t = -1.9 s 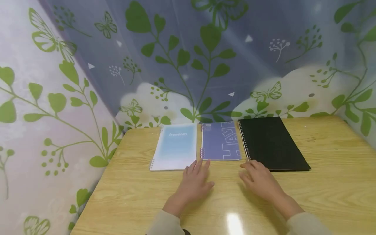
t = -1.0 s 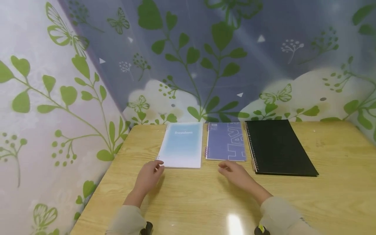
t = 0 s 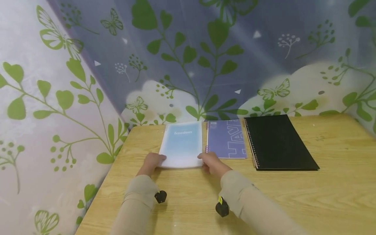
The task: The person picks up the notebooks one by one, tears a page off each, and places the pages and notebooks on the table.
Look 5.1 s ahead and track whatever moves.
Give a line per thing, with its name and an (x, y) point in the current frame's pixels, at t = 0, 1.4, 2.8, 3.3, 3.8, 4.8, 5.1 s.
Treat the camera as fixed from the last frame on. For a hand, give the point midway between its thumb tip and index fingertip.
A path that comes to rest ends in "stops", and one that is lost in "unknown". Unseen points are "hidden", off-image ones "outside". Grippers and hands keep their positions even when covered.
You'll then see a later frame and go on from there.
light blue spiral notebook: (182, 145) (172, 172) (173, 173) (173, 173) (173, 173) (152, 170) (150, 171)
left hand: (163, 155) (152, 182) (176, 190) (174, 191) (162, 182) (115, 178) (108, 188)
right hand: (199, 156) (194, 174) (194, 171) (197, 171) (196, 176) unknown

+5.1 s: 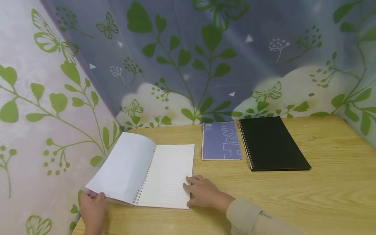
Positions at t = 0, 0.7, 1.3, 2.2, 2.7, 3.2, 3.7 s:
left hand: (103, 192) (102, 201) (97, 194) (147, 170) (148, 171) (147, 171) (147, 158)
right hand: (184, 191) (185, 191) (185, 190) (189, 152) (189, 153) (184, 156) (183, 150)

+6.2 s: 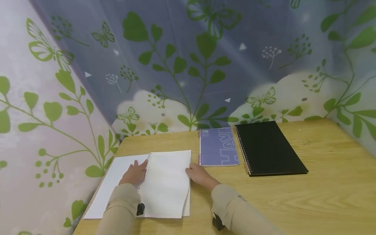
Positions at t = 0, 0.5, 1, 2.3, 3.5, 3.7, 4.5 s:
white notebook page: (166, 183) (167, 182) (168, 183) (168, 181) (174, 173) (177, 169) (199, 154)
right hand: (188, 168) (183, 187) (189, 195) (191, 196) (198, 176) (201, 170) (227, 175)

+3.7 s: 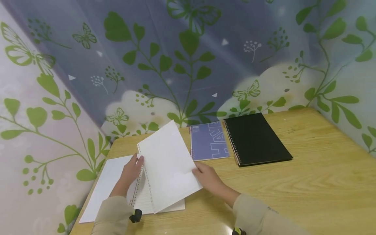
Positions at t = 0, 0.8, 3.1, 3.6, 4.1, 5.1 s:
white notebook page: (169, 166) (189, 149) hidden hidden (305, 132) (305, 132)
left hand: (143, 152) (171, 149) (97, 205) (97, 206) (94, 204) (92, 198)
right hand: (192, 165) (217, 168) unknown

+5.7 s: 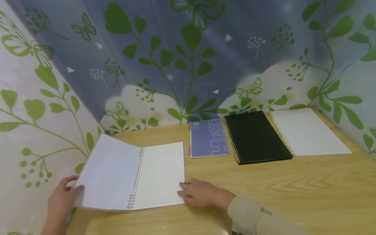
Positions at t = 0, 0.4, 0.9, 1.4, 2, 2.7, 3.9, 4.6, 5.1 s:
light blue spiral notebook: (136, 176) (138, 174) (148, 174) (156, 175) (160, 172) (161, 173) (155, 173) stops
left hand: (85, 177) (99, 165) (125, 177) (133, 178) (150, 183) (164, 188) (178, 163) (191, 146) (196, 146)

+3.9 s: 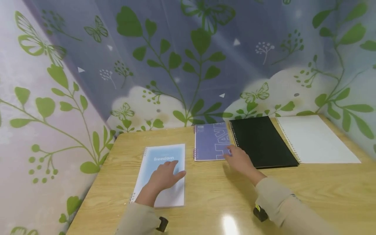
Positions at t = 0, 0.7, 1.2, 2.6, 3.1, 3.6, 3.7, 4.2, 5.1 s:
purple spiral notebook: (212, 141) (212, 142) (214, 142) (214, 169) (216, 180) stops
left hand: (182, 165) (196, 149) (200, 149) (199, 180) (199, 186) (200, 189) (200, 189) (200, 189) (206, 184)
right hand: (223, 149) (227, 149) (227, 150) (230, 173) (232, 186) (233, 190) (233, 190) (233, 189) (230, 179)

